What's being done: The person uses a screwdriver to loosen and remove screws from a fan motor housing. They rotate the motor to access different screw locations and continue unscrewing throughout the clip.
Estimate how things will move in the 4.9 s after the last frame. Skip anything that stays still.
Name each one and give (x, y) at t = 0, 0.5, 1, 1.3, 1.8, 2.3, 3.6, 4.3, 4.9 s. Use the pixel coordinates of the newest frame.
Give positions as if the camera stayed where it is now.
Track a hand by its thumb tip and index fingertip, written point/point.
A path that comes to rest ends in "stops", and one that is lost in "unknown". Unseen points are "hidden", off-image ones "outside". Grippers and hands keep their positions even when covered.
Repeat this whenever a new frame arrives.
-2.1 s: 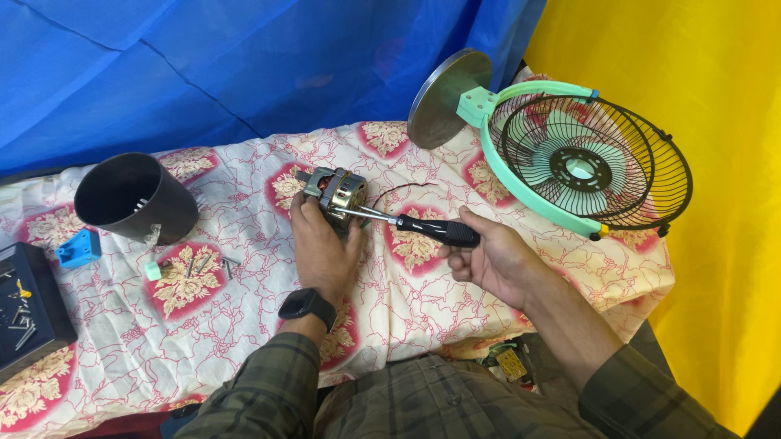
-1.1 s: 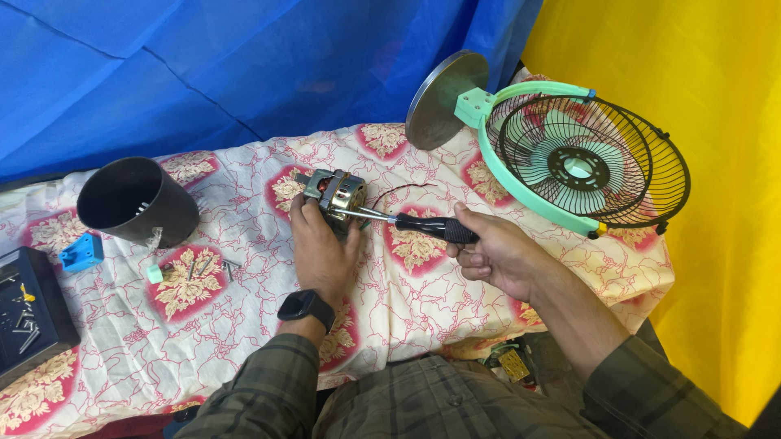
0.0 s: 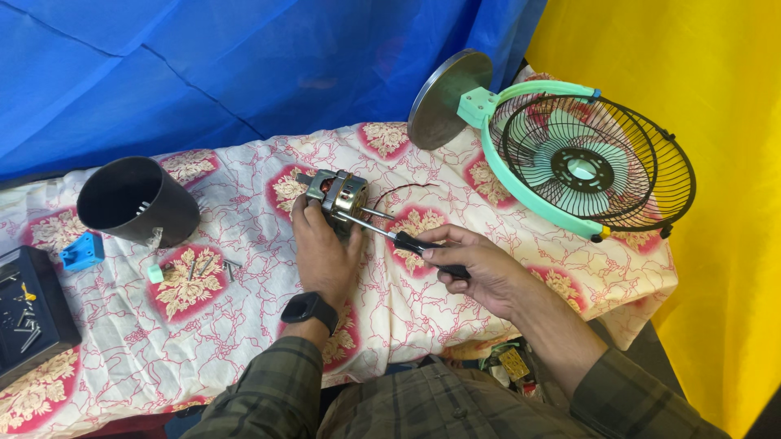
black-handled screwdriver: (404, 240) (407, 242) (408, 234) (409, 228) (409, 213) (409, 214) (438, 234) (443, 226) (436, 236)
metal fan motor with wires: (338, 195) (339, 195) (336, 196) (334, 195) (335, 198) (331, 195) (359, 202) stops
left hand: (358, 226)/(317, 201) (360, 227)/(317, 203) (360, 224)/(311, 202) (359, 224)/(309, 202) (359, 223)/(311, 204) (353, 224)/(311, 198) (343, 202)/(334, 207) (334, 211)/(335, 204) (323, 209)/(333, 206)
right hand: (431, 252)/(423, 244) (431, 248)/(421, 241) (432, 237)/(427, 231) (450, 209)/(440, 223) (451, 187)/(445, 208) (447, 218)/(444, 207) (484, 224)/(478, 232) (495, 230)/(488, 227) (476, 232)/(476, 239)

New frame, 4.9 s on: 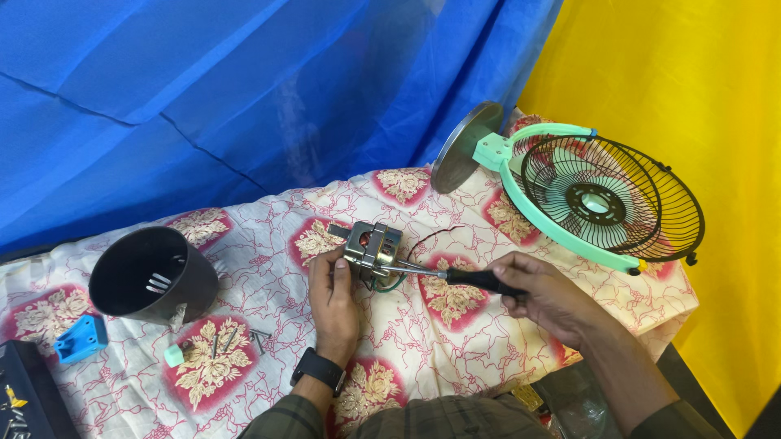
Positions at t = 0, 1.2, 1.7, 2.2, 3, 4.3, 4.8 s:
left hand: (339, 261)/(348, 256) (349, 254)/(344, 259) stops
right hand: (497, 270)/(494, 276) (499, 281)/(498, 275) (511, 272)/(503, 271) (500, 267)/(485, 269) (503, 253)/(488, 258) (509, 267)/(500, 259) (504, 248)/(491, 269)

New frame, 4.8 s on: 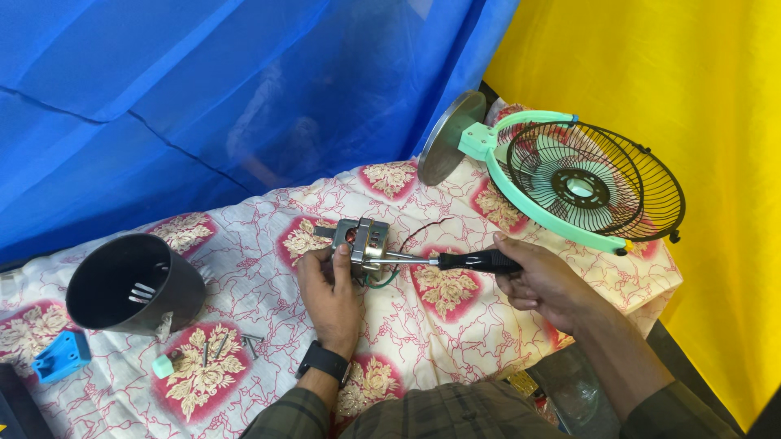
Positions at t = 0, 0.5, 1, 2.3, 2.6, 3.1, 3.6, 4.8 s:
left hand: (342, 249)/(335, 258) (342, 248)/(335, 257) (341, 249)/(334, 259) (339, 255)/(340, 254) (341, 253)/(340, 254) (340, 251)/(338, 256) (338, 251)/(337, 259) (347, 268)/(341, 253)
right hand: (498, 237)/(487, 259) (496, 234)/(478, 255) (494, 233)/(479, 256) (493, 258)/(486, 256) (491, 250)/(478, 261) (495, 256)/(482, 263) (497, 286)/(489, 271) (489, 275)/(479, 268)

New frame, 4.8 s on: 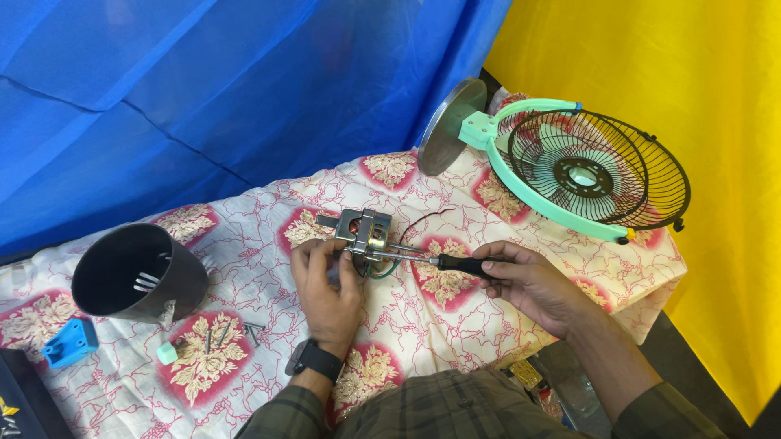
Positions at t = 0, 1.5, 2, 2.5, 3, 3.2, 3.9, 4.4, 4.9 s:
black-handled screwdriver: (444, 262) (466, 245) (405, 234) (373, 228) (382, 243) (337, 269) (399, 255) (428, 247) (353, 220)
metal fan motor with wires: (364, 233) (369, 237) (364, 237) (358, 234) (355, 241) (351, 242) (351, 242) (351, 242) (344, 240)
left hand: (346, 257)/(339, 243) (349, 252)/(342, 242) (352, 264)/(345, 249) (353, 268)/(343, 247) (335, 264)/(341, 268) (310, 285)/(336, 289) (267, 322)/(267, 310) (345, 288)/(336, 268) (343, 271)/(332, 271)
right hand: (488, 264)/(478, 258) (501, 267)/(472, 270) (386, 264)/(395, 253) (371, 256)/(380, 250) (377, 276)/(380, 276) (334, 295)/(339, 295) (389, 276)/(394, 284) (417, 271)/(420, 266) (351, 274)/(357, 199)

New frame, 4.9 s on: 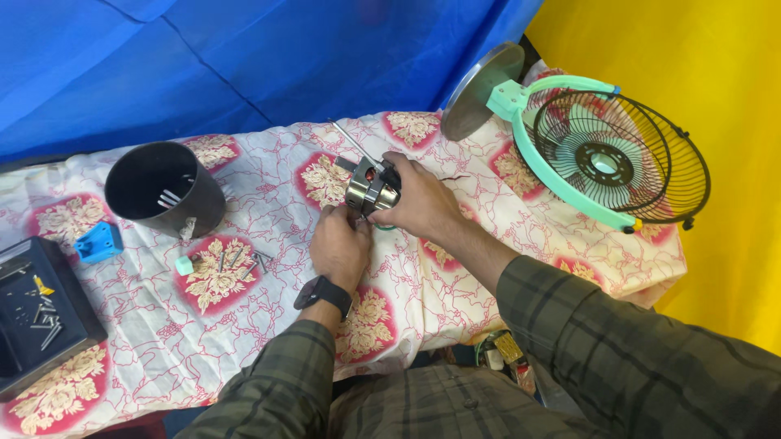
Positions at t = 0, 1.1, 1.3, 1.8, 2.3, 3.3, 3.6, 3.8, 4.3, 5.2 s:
black-handled screwdriver: (383, 172) (405, 179) (424, 185) (482, 206) (497, 211) (475, 245) (474, 248) (474, 247) (471, 248) (487, 232)
metal fan motor with wires: (373, 188) (401, 198) (403, 197) (408, 191) (410, 185) (422, 183) (418, 184) (413, 185) (421, 186) (423, 184)
left hand: (365, 221)/(355, 219) (268, 255)/(244, 245) (367, 234)/(334, 206) (419, 221)/(375, 193) (419, 206)/(371, 170) (433, 210)/(378, 174) (395, 213)/(383, 174) (408, 224)/(386, 185) (416, 216)/(378, 181) (428, 214)/(392, 173)
right hand: (374, 222)/(390, 153) (402, 230)/(413, 164) (413, 230)/(431, 168) (468, 231)/(482, 215) (486, 230)/(485, 224) (482, 265)/(479, 254) (480, 268)/(476, 259) (480, 268)/(478, 259) (479, 266)/(475, 256) (493, 249)/(491, 236)

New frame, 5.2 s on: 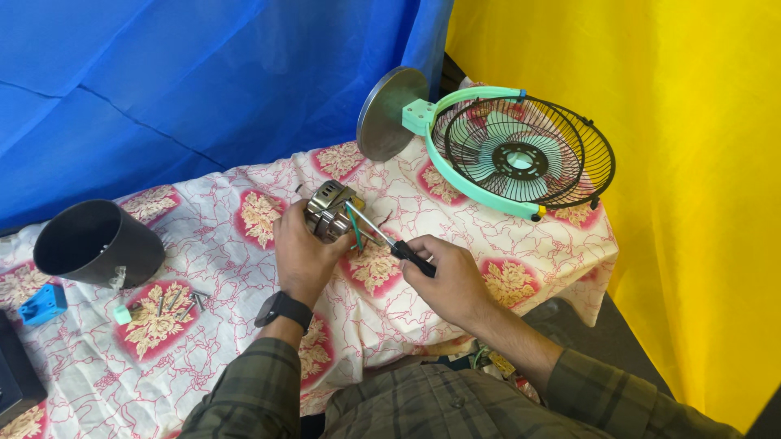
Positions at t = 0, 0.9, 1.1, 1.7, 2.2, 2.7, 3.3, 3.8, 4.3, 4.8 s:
black-handled screwdriver: (399, 249) (393, 204) (389, 199) (389, 206) (382, 209) (394, 198) (378, 254) (419, 244) (368, 256) (370, 255)
metal fan motor with wires: (333, 211) (354, 205) (354, 209) (363, 232) (360, 247) (354, 226) (289, 222) (311, 224) stops
left hand: (350, 239)/(310, 205) (343, 253)/(350, 215) (349, 255)/(350, 219) (335, 204)/(333, 218) (360, 232)/(338, 227) (357, 231)/(333, 211) (269, 224)/(271, 226) (307, 221)/(292, 221) (330, 229)/(287, 212) (325, 239)/(285, 204)
right hand: (405, 264)/(406, 252) (385, 220)/(392, 219) (376, 214)/(388, 211) (385, 222)/(386, 215) (376, 238)/(376, 217) (386, 223)/(392, 198) (383, 273)/(381, 246) (422, 261)/(424, 252) (381, 277)/(377, 262) (379, 273)/(378, 263)

